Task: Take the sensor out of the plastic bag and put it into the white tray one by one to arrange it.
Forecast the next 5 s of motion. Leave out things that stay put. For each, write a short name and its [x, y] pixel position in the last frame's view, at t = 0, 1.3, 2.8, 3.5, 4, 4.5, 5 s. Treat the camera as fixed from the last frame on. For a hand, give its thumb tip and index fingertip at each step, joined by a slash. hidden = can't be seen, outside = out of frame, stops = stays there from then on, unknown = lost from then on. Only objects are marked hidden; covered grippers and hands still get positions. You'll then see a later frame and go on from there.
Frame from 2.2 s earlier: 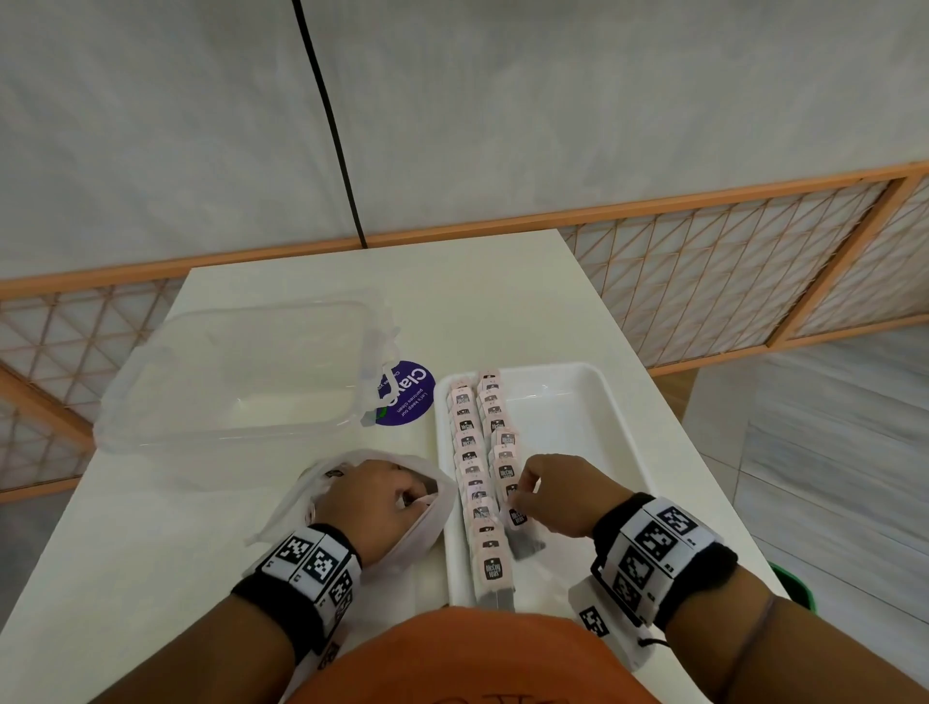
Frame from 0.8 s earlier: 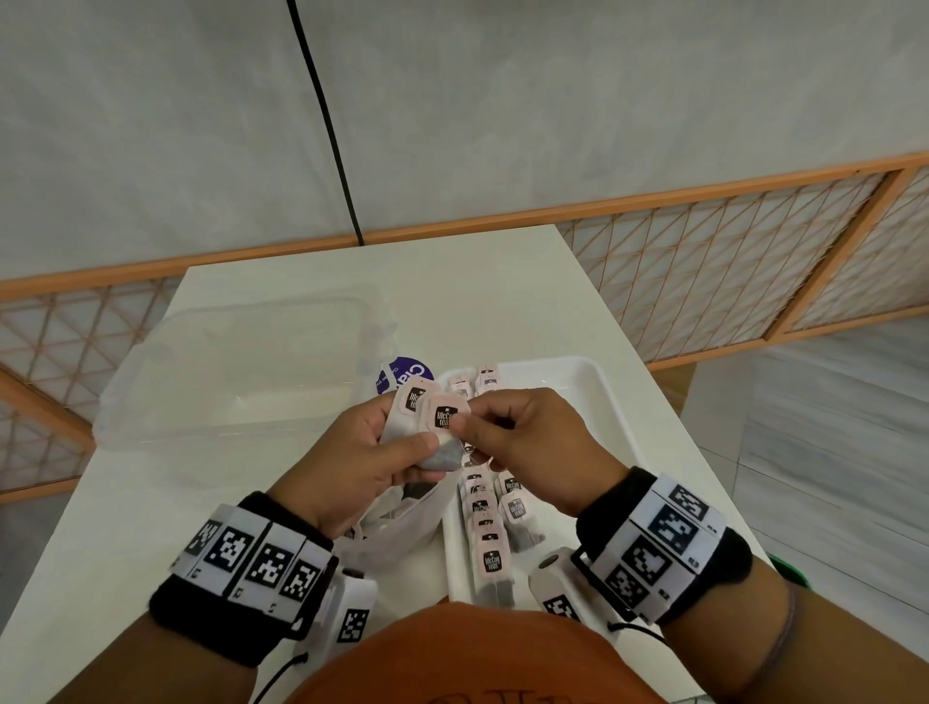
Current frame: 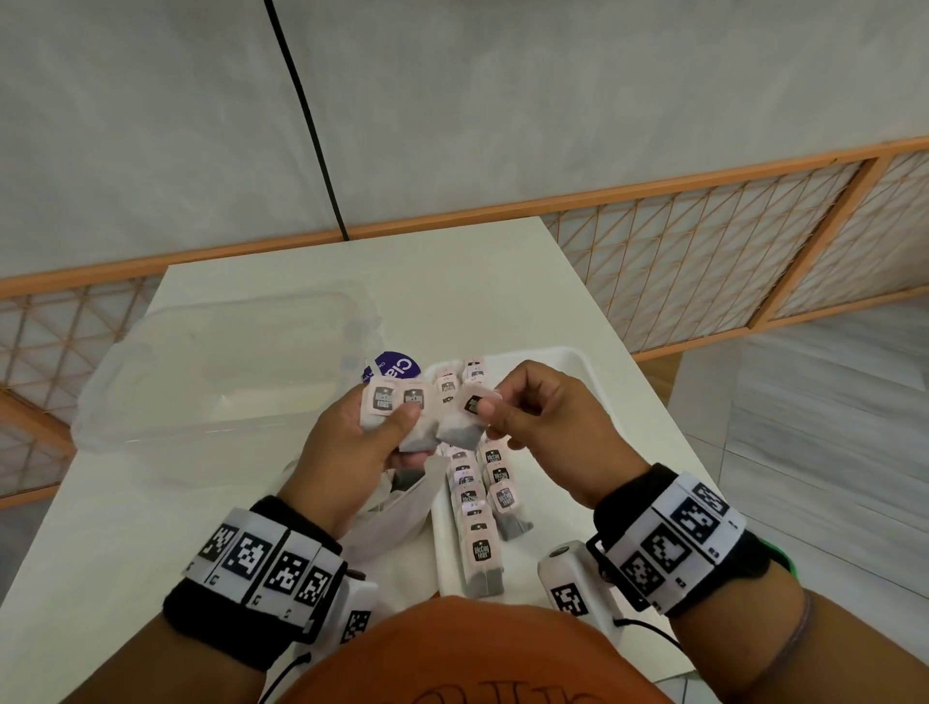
small pink sensor packet: [467, 414] [519, 533] [519, 533] hidden hidden hidden hidden
small pink sensor packet: [415, 408] [456, 448] [468, 479] [519, 549] stops
small pink sensor packet: [382, 404] [417, 430] hidden hidden hidden hidden hidden
left hand: [410, 404]/[418, 395] [444, 445]/[447, 425] [463, 479]/[449, 471] [416, 454]/[417, 457] [413, 461]/[416, 462] [410, 462]/[410, 464] [395, 461]/[400, 463]
right hand: [481, 400]/[498, 409] [465, 433]/[464, 441] [473, 478]/[486, 488] [525, 557]/[557, 558] [523, 555]/[553, 557] [510, 554]/[530, 528] [517, 445]/[521, 457]

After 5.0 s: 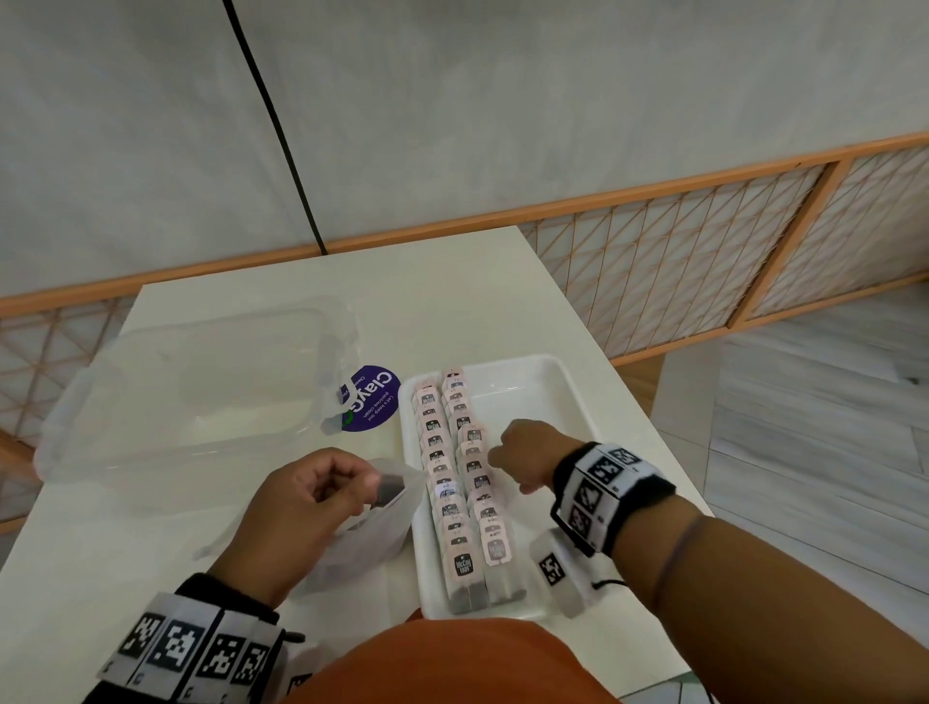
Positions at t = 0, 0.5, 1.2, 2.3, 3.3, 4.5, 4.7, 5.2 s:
small pink sensor packet: hidden [361, 497] [342, 511] hidden hidden hidden hidden hidden
small pink sensor packet: hidden hidden hidden [349, 491] [391, 434] [420, 402] [406, 414] [378, 425]
small pink sensor packet: hidden hidden hidden hidden [336, 491] [338, 433] [342, 433] [330, 449]
left hand: [371, 479]/[375, 481] [357, 481]/[364, 488] [364, 548]/[342, 466] [335, 488]/[361, 475] [331, 470]/[347, 458] [358, 464]/[342, 417] [353, 454]/[350, 415] [368, 431]/[365, 426]
right hand: [497, 456]/[502, 468] [489, 448]/[495, 453] [406, 428]/[392, 412] [395, 496]/[405, 500] [387, 440]/[392, 445] [438, 382]/[437, 396] [419, 394]/[420, 407] [388, 434]/[408, 442]

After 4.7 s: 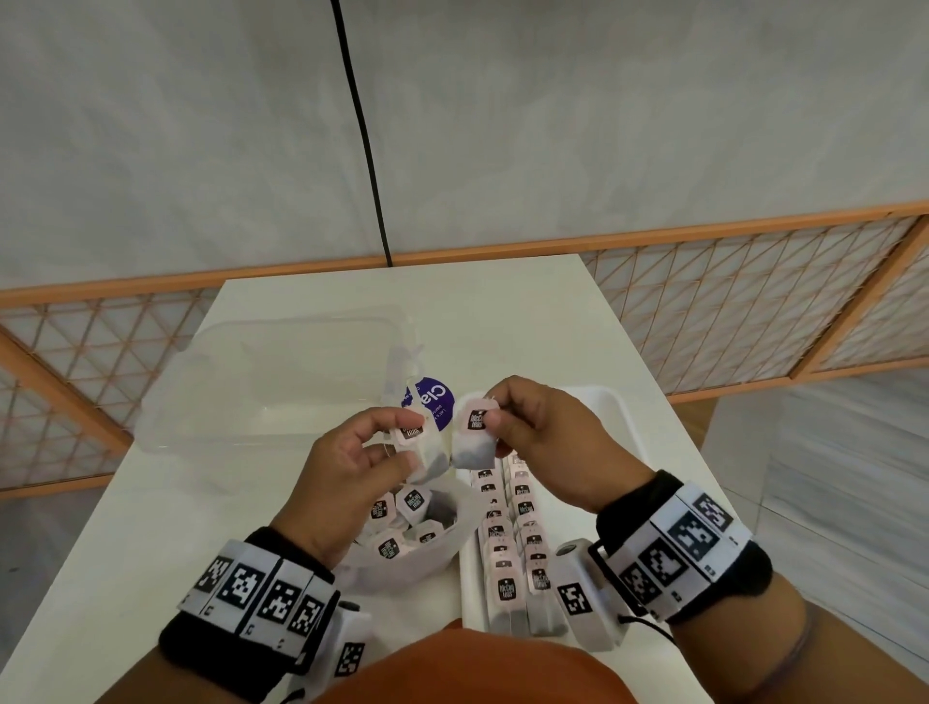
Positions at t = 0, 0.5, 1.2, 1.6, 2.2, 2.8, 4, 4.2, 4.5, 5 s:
small pink sensor packet: [475, 431] [447, 438] [539, 411] [537, 408] [536, 410] [537, 394] hidden hidden hidden hidden
small pink sensor packet: [420, 443] [404, 456] [386, 472] [394, 467] [394, 478] [467, 442] [534, 409] stops
left hand: [422, 464]/[422, 425] [435, 443]/[432, 438] [382, 474]/[391, 463] [388, 469]/[398, 456] [382, 482]/[400, 465] [439, 460]/[417, 419] [405, 545]/[407, 480] [396, 527]/[400, 474] [371, 517]/[385, 486] [406, 511]/[401, 506]
right hand: [487, 413]/[488, 426] [454, 448]/[471, 459] [546, 410]/[551, 421] [548, 406]/[551, 413] [547, 396]/[561, 406] [468, 437]/[483, 455] [467, 438]/[475, 443] [446, 509]/[441, 506] [445, 509]/[466, 513] [451, 507]/[474, 516]

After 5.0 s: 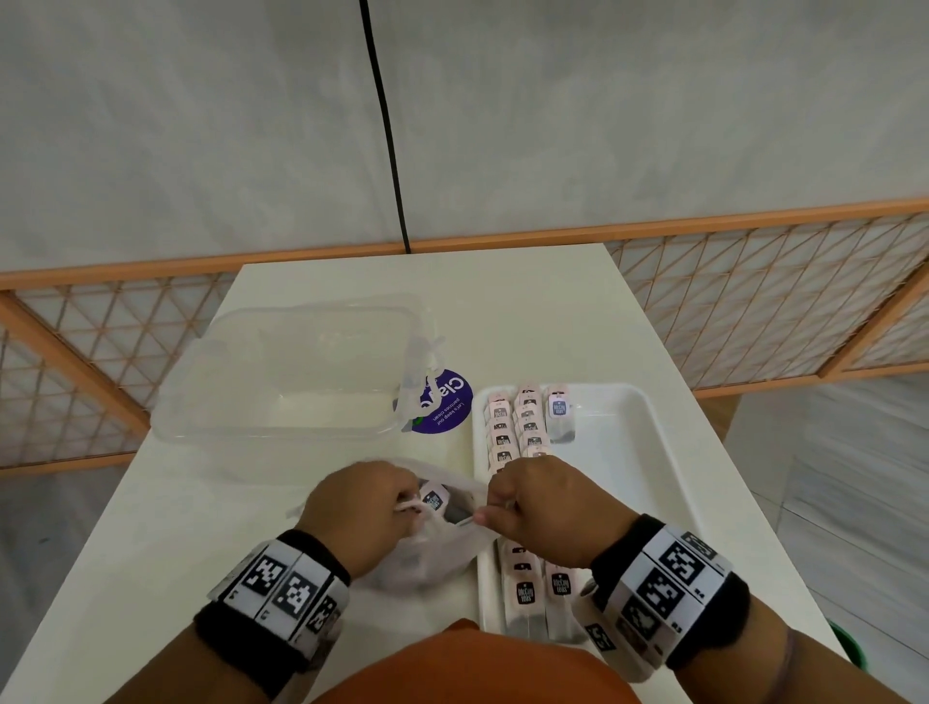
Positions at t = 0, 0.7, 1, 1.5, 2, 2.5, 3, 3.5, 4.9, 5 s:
small pink sensor packet: hidden [465, 470] [473, 465] [574, 430] [561, 425] [560, 418] [559, 412] [558, 405] hidden hidden
small pink sensor packet: hidden [419, 454] [421, 450] [408, 461] [403, 467] [434, 454] [502, 440] [567, 439] [569, 420] [569, 417]
small pink sensor packet: hidden hidden hidden hidden hidden hidden [439, 481] [424, 492] [443, 496] [451, 485]
left hand: [424, 509]/[418, 505] [442, 452]/[446, 447] [443, 445]/[458, 433] [425, 449]/[445, 443] [423, 458]/[438, 450] [455, 452]/[454, 450] [472, 453]/[467, 434] [449, 453]/[447, 437] [434, 461]/[448, 425] [441, 447]/[447, 410]
right hand: [470, 509]/[494, 518] [458, 451]/[454, 437] [483, 473]/[457, 457] [588, 421]/[584, 427] [569, 418]/[581, 424] [551, 383]/[559, 408] [506, 424]/[514, 442] [581, 424]/[583, 434] [515, 421]/[528, 433] [472, 451]/[488, 470]

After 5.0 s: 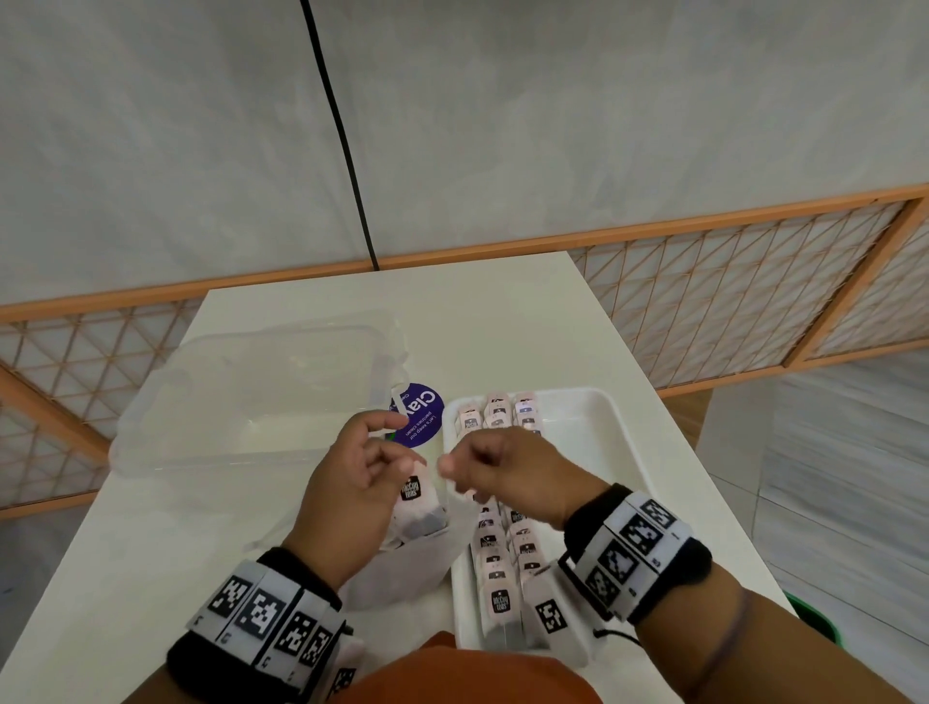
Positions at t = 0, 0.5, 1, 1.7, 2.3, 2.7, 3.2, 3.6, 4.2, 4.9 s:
translucent plastic bag: [404, 560] [404, 560] [404, 560] [404, 560] [392, 548] [381, 554] [380, 561] [384, 557] [386, 570] [399, 566]
small pink sensor packet: [415, 499] [500, 436] [535, 454] stops
small pink sensor packet: hidden hidden hidden hidden hidden hidden hidden hidden [383, 493] [379, 467]
left hand: [406, 462]/[409, 425] [397, 451]/[388, 417] [378, 451]/[380, 430] [375, 459]/[381, 439] [406, 575]/[395, 474] [403, 586]/[408, 541] [418, 575]/[411, 557] [411, 580]/[416, 552] [408, 508]/[404, 499] [408, 495]/[403, 457]
right hand: [435, 464]/[453, 482] [505, 438]/[520, 457] [543, 455]/[555, 457] [547, 457]/[547, 454] [458, 541]/[425, 510] [463, 559]/[454, 556] [461, 563]/[453, 565] [461, 558]/[454, 558] [452, 547]/[452, 548] [395, 514]/[422, 499]

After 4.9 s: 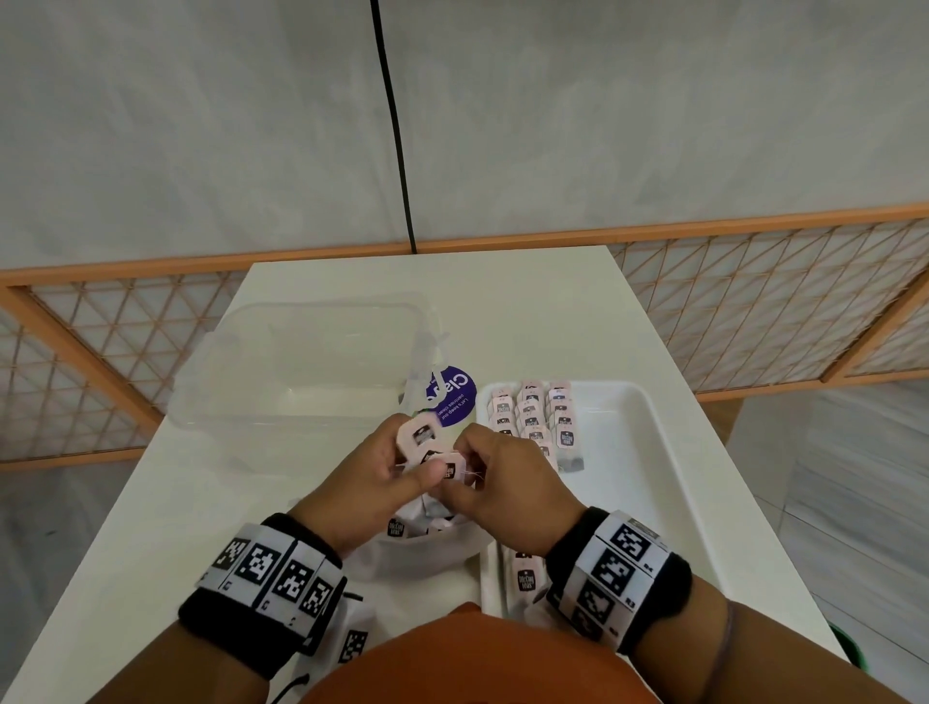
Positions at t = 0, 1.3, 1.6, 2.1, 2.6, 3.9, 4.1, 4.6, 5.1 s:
translucent plastic bag: [415, 543] [415, 543] [415, 543] [415, 543] [415, 543] [415, 543] [415, 543] [415, 543] [427, 526]
small pink sensor packet: [447, 470] [579, 447] [572, 448] [570, 457] hidden hidden hidden hidden hidden
small pink sensor packet: [421, 437] [410, 425] [418, 426] [431, 425] [458, 440] [575, 478] [576, 486] hidden hidden
small pink sensor packet: hidden [412, 456] [418, 457] [422, 458] [441, 472] [433, 478] [440, 476] [532, 432] [585, 497]
left hand: [449, 465]/[443, 430] [424, 450]/[425, 434] [423, 455]/[431, 431] [429, 455]/[443, 442] [450, 470]/[463, 452] [442, 476]/[437, 486] [442, 481]/[417, 496] [431, 480]/[435, 493] [426, 511]/[425, 483]
right hand: [434, 484]/[460, 472] [594, 434]/[592, 448] [585, 439]/[593, 446] [585, 437]/[591, 436] [466, 441]/[460, 450] [580, 472]/[592, 468] [563, 437]/[573, 440] [538, 424]/[547, 451] [597, 492]/[600, 496]

